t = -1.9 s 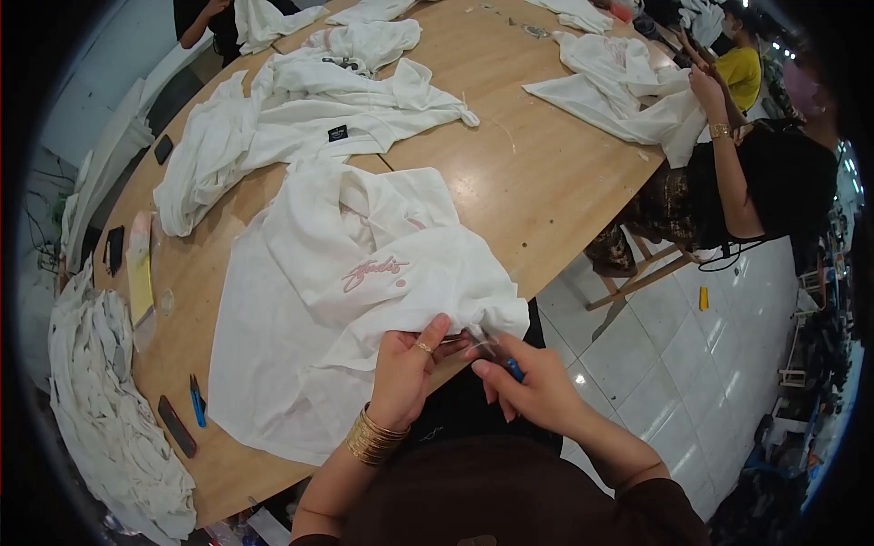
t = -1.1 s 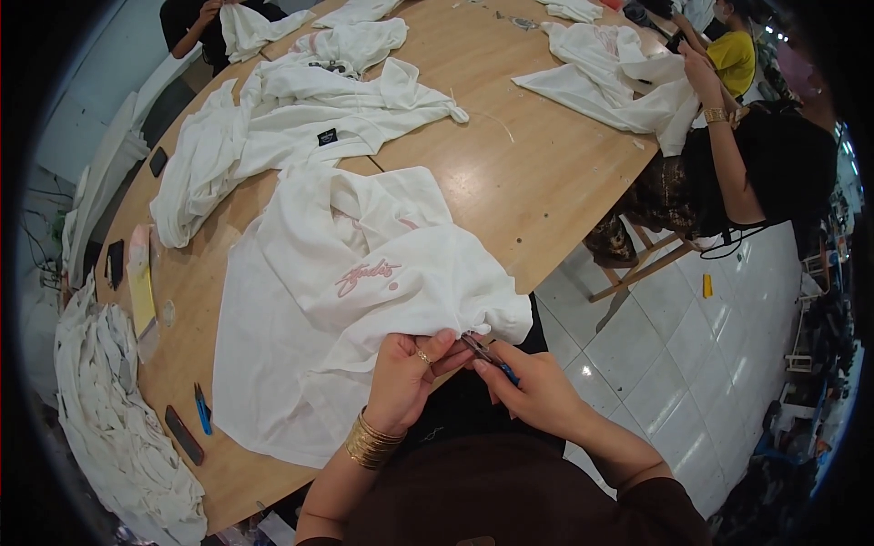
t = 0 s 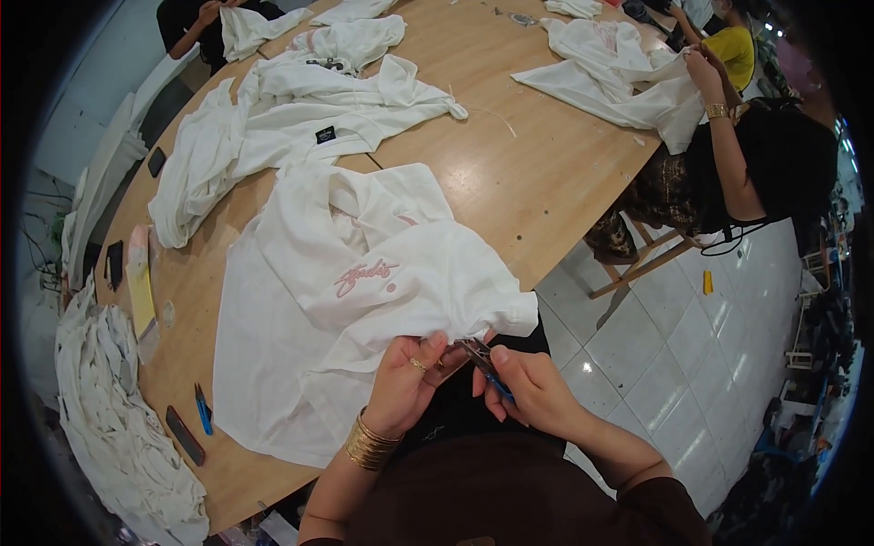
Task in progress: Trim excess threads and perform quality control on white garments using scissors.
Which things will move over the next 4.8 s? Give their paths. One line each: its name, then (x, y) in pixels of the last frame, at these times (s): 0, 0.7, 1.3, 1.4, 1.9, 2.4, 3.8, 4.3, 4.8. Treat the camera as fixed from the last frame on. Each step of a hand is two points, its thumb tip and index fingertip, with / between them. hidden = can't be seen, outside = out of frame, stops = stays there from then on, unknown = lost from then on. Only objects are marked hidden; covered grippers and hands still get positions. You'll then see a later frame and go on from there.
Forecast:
white shirt with pink embroidery: (355, 296) (356, 297) (356, 297) (357, 296) (356, 296) (356, 296) (338, 308) stops
blue-handled thread snips: (489, 370) (490, 366) (485, 365) (484, 365) (484, 362) hidden (471, 318) (477, 353) (492, 387)
left hand: (434, 336)/(442, 353) (434, 329)/(450, 353) (438, 336)/(462, 337) (438, 334)/(460, 338) (441, 334)/(460, 314) (442, 333)/(463, 316) (423, 346)/(422, 344) (423, 353)/(425, 340) (415, 363)/(416, 358)
right hand: (492, 348)/(481, 393) (477, 377)/(479, 368) (477, 375)/(475, 367) (474, 378)/(478, 367) (473, 372)/(482, 366) unknown

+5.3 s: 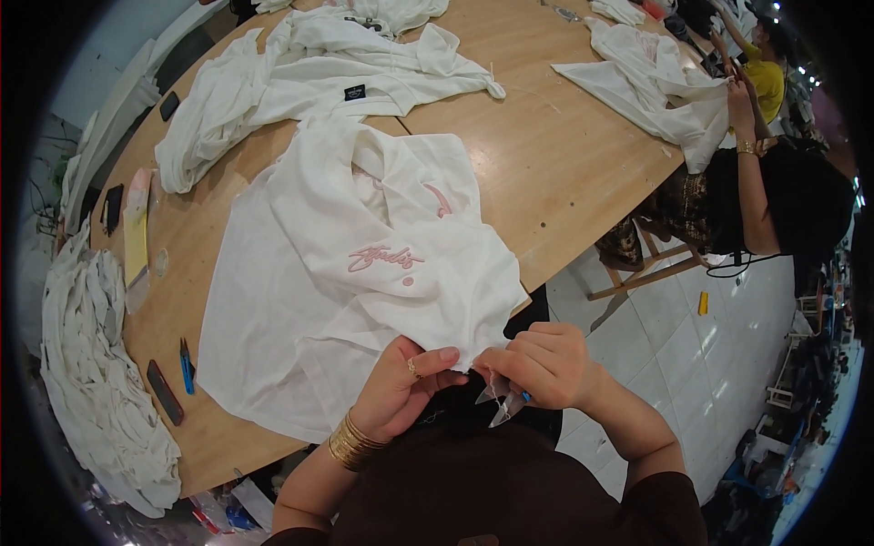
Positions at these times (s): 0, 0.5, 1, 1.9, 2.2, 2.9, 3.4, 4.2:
white shirt with pink embroidery: (355, 274) (363, 277) (371, 267) stops
blue-handled thread snips: (509, 400) (513, 407) (505, 374) (508, 370) (505, 371) (505, 369) (508, 371) (525, 364)
left hand: (449, 340)/(462, 339) (469, 365)/(475, 358) (471, 351)/(464, 319) (467, 357)/(459, 318) (468, 361)/(459, 322) (467, 353)/(459, 314) (462, 350)/(455, 310) (460, 354)/(450, 311)
right hand: (502, 374)/(489, 355) (507, 378)/(498, 364) (496, 393)/(491, 372) (504, 387)/(501, 368) (505, 387)/(505, 368) (500, 385)/(487, 360) (502, 385)/(499, 370) (503, 375)/(503, 354)

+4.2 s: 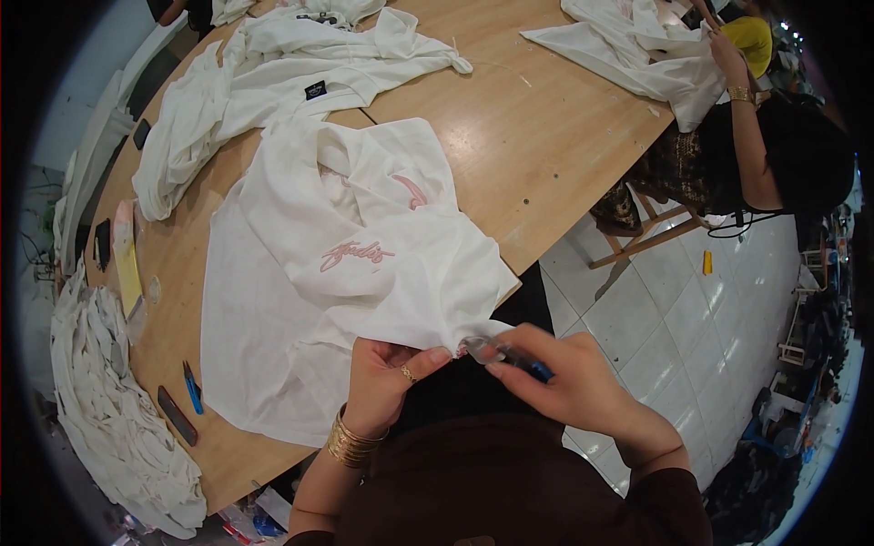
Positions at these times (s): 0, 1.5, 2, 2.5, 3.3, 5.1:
white shirt with pink embroidery: (344, 270) (333, 284) stops
blue-handled thread snips: (513, 359) (477, 318) (481, 336) (503, 298) (481, 326) (470, 383)
left hand: (444, 353)/(432, 308) (422, 350)/(419, 339) (417, 344)/(418, 339) (412, 335)/(413, 335) (415, 335)/(416, 341) (414, 324)/(417, 322)
right hand: (490, 373)/(489, 350) (447, 357)/(452, 342) (441, 348)/(448, 334) (452, 326)/(463, 311) (444, 333)/(455, 311) (442, 366)/(446, 357)

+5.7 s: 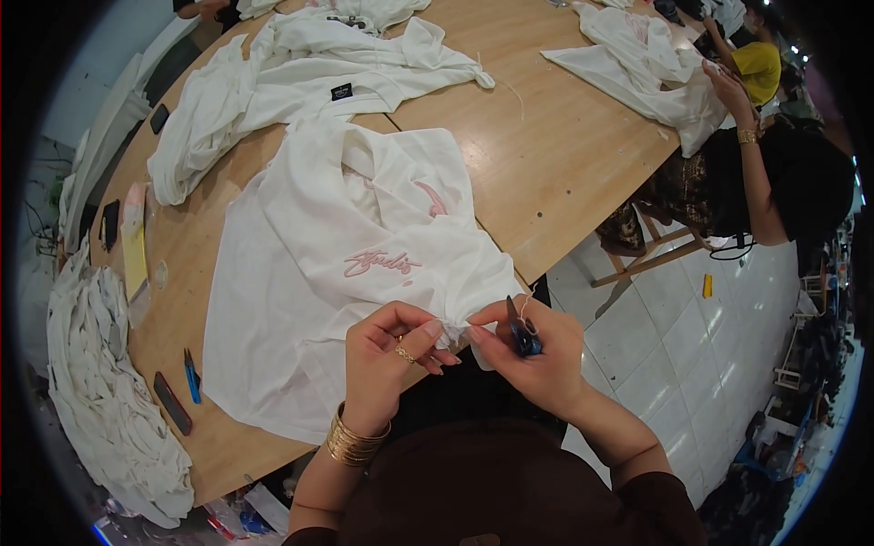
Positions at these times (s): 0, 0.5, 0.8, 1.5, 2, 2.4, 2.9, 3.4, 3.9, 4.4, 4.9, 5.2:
blue-handled thread snips: (522, 330) (509, 300) (490, 342) (487, 337) (528, 317) (486, 347) (492, 345) (505, 337) (502, 347) (498, 343) (492, 343) (480, 348)
left hand: (433, 323)/(436, 324) (435, 325)/(437, 325) (430, 320)/(433, 323) (433, 320)/(436, 323) (428, 323)/(431, 325) (433, 325)/(438, 325) (431, 325)/(434, 329) (440, 327)/(445, 315) (442, 331)/(445, 318) (438, 328)/(444, 321) (434, 327)/(440, 318) (432, 343)/(433, 325)
right hand: (474, 333)/(483, 326) (474, 318)/(488, 307) (477, 352)/(487, 348) (475, 341)/(473, 352) (495, 320)/(499, 303) (458, 340)/(467, 327) (459, 339)/(468, 322) (469, 333)/(476, 316) (468, 334)/(478, 326) (472, 340)/(475, 320) (462, 338)/(468, 324) (466, 347)/(465, 329)

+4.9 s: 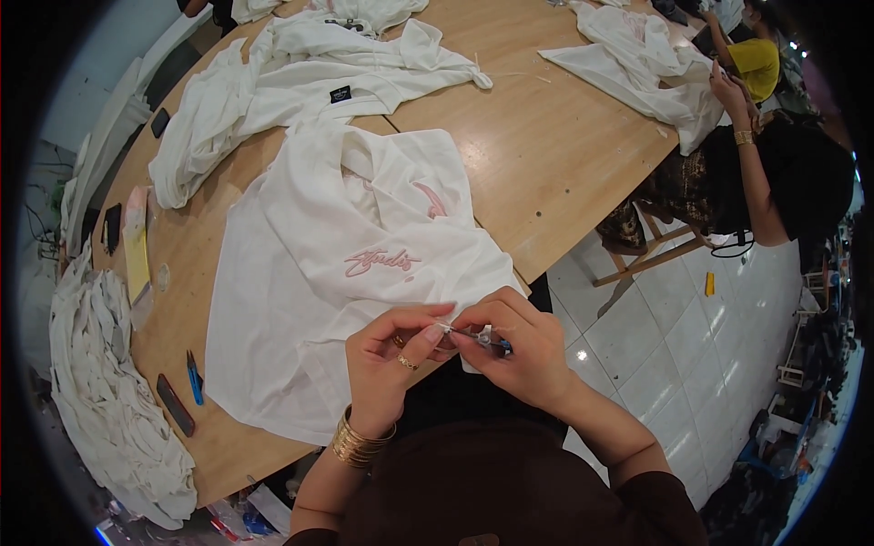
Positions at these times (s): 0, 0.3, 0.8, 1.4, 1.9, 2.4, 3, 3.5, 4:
blue-handled thread snips: (490, 343) (478, 348) (468, 356) (470, 369) (485, 375) (504, 365) (504, 366) (499, 364) (490, 356)
left hand: (433, 327)/(438, 317) (431, 343)/(431, 325) (439, 353)/(433, 340) (436, 369)/(428, 357) (439, 362)/(445, 360) (457, 351)/(459, 340) (462, 355)/(464, 344) stops
right hand: (460, 337)/(466, 323) (465, 346)/(463, 328) (463, 359)/(462, 335) (472, 367)/(461, 348) (472, 365)/(464, 351) (494, 380)/(488, 355) (494, 382)/(489, 354) (487, 377)/(488, 350) (483, 364)/(494, 351)

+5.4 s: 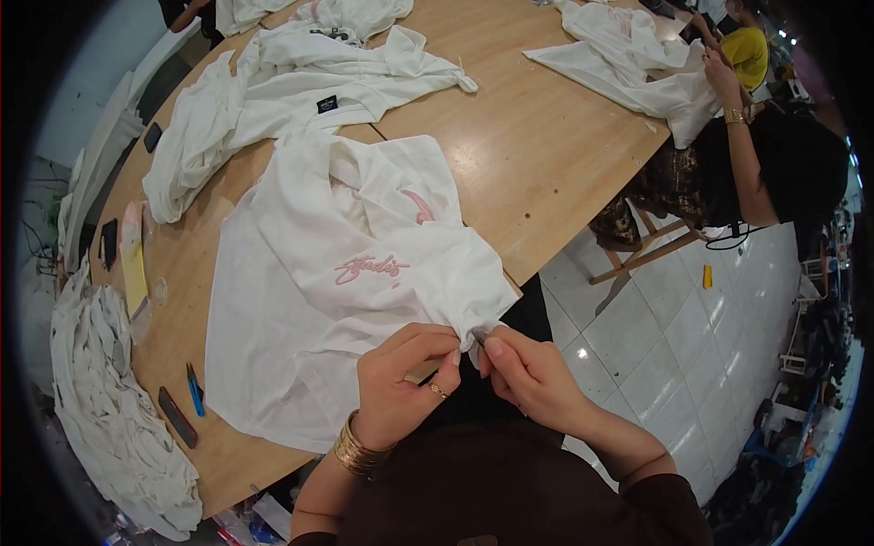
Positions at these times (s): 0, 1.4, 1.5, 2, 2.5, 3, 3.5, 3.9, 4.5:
blue-handled thread snips: (485, 347) (500, 355) (501, 355) (494, 361) (490, 358) stops
right hand: (483, 351)/(486, 369) (471, 361)/(483, 347) (473, 361)/(485, 346) (487, 378)/(493, 364) (486, 375)/(489, 357) (488, 359)/(488, 373) (496, 357)/(492, 390) (499, 353)/(493, 389) (489, 359)/(489, 377)

